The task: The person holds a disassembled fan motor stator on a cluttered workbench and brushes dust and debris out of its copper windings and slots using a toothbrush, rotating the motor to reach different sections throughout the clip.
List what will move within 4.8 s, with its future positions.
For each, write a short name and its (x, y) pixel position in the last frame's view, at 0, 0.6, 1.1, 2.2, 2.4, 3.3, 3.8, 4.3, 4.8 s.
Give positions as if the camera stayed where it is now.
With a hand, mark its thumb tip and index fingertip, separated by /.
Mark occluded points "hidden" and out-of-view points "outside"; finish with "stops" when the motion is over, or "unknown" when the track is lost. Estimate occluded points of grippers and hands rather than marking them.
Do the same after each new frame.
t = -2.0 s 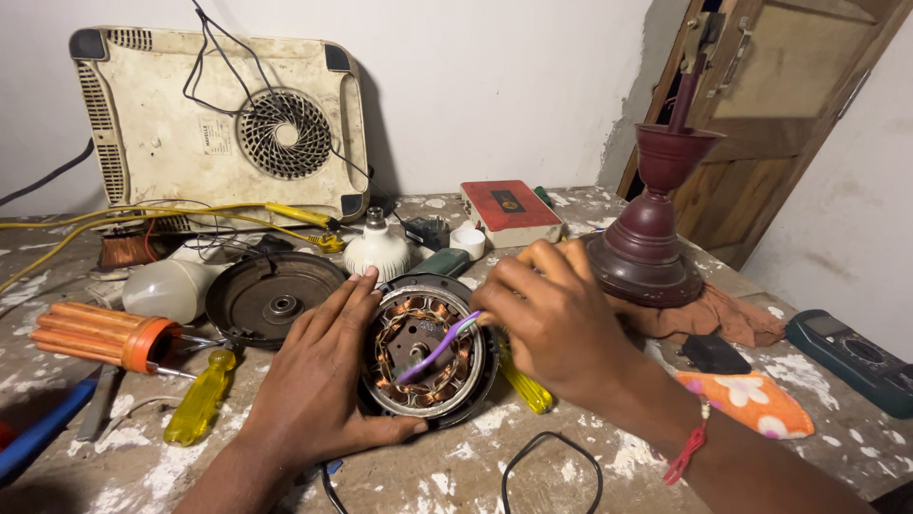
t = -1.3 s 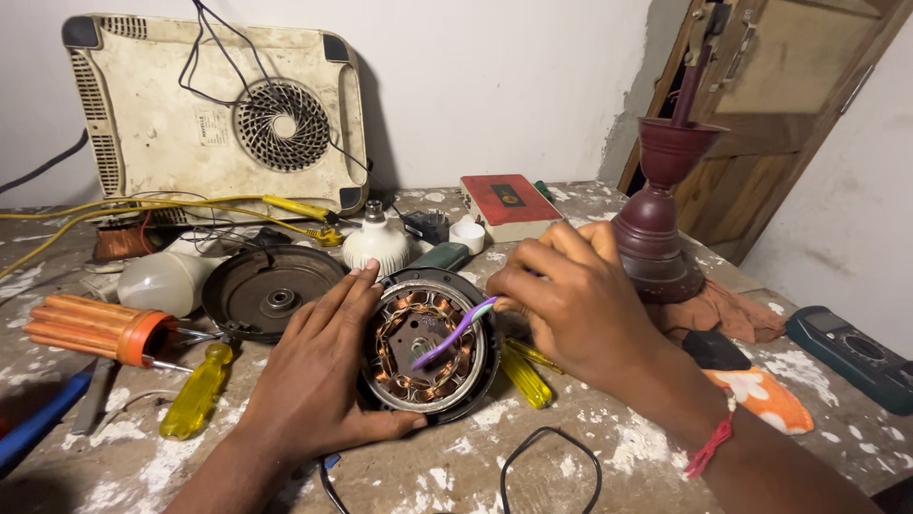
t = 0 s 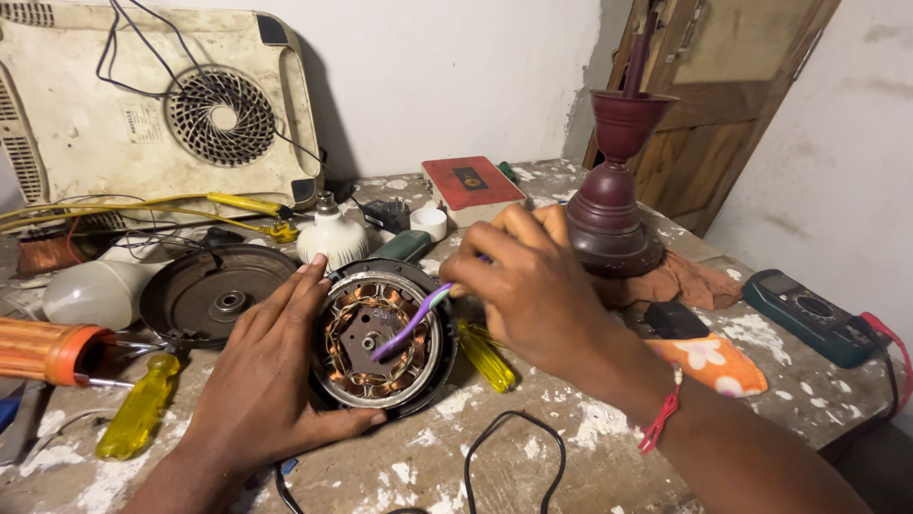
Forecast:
purple toothbrush: (429, 304) (418, 315) (442, 270) (470, 272) (443, 283) (494, 297) (479, 296) (442, 285) (474, 296)
right hand: (487, 289)/(455, 278) (470, 306)/(438, 293) (496, 257)/(474, 246) (490, 276)/(493, 263) (464, 288)/(462, 266) (513, 307)/(515, 296) (492, 304)/(493, 292) (461, 296)/(461, 280) (488, 308)/(494, 294)

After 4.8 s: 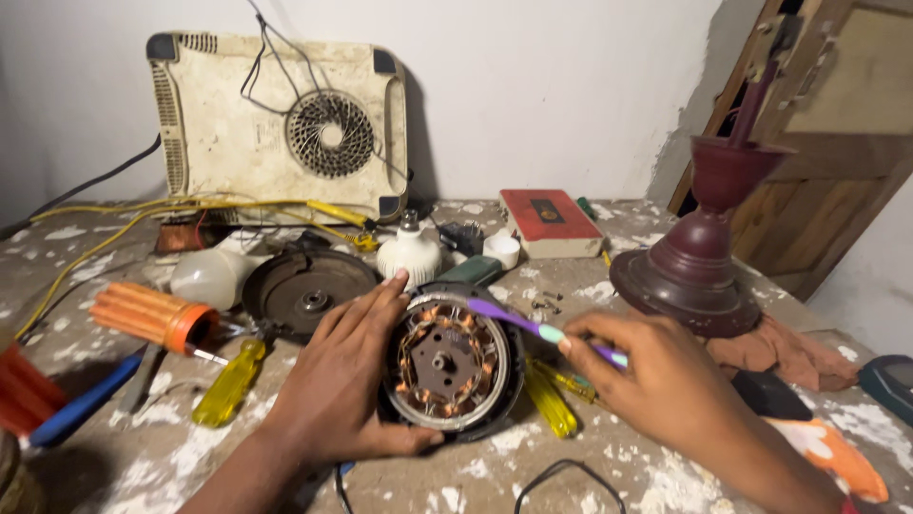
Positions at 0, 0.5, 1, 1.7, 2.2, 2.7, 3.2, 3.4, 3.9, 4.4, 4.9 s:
purple toothbrush: (548, 333) (513, 316) (518, 323) (514, 331) (515, 334) (522, 331) (542, 347) (525, 336) (539, 356) (551, 385) (529, 359)
round fan motor stator with copper windings: (449, 363) (443, 362) (435, 362) (421, 361) (423, 359) (433, 357) (440, 354) stops
left hand: (437, 438)/(394, 283) (431, 439)/(387, 276) (423, 439)/(383, 286) (409, 437)/(370, 285) (414, 432)/(374, 279) (426, 434)/(385, 278) (431, 429)/(390, 277) stops
right hand: (562, 347)/(569, 334) (532, 330)/(537, 324) (535, 336)/(538, 330) (532, 346)/(532, 341) (535, 349)/(535, 343) (542, 349)/(544, 347) (564, 372)/(563, 368) (547, 362)/(550, 362) (562, 381)/(564, 378) (564, 408)/(568, 413) (542, 383)/(547, 384)

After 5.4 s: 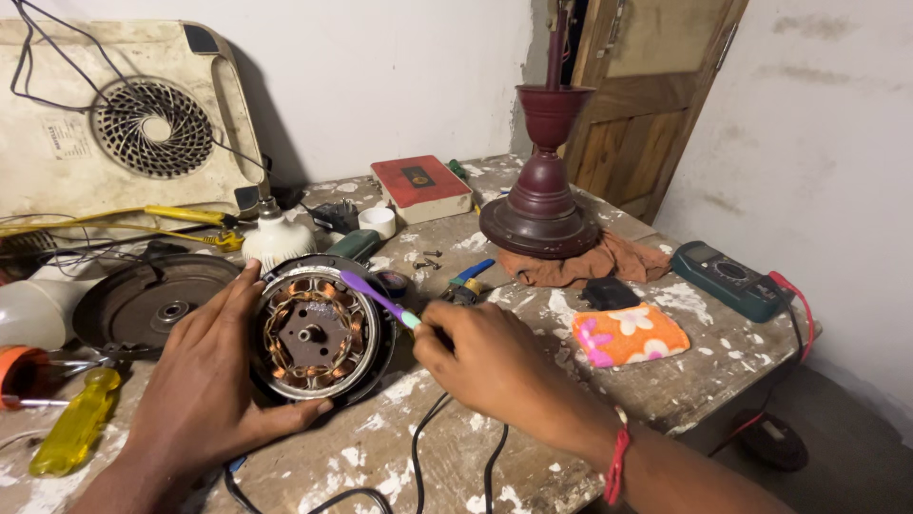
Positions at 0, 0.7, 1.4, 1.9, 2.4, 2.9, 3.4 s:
purple toothbrush: (407, 317) (432, 340) (434, 346) (432, 341) (419, 322) (432, 322) (460, 355)
round fan motor stator with copper windings: (318, 333) (323, 333) (327, 334) (332, 334) (337, 337) (346, 336) (345, 334)
left hand: (323, 407)/(245, 264) (329, 409)/(251, 264) (330, 409)/(251, 271) (337, 414)/(258, 270) (338, 417)/(262, 275) (343, 417)/(277, 287) (343, 411)/(276, 285)
right hand: (425, 338)/(434, 344) (448, 362)/(456, 365) (449, 365)/(464, 362) (444, 363)/(462, 356) (432, 344)/(454, 342) (444, 342)/(465, 338) (473, 376)/(487, 367)

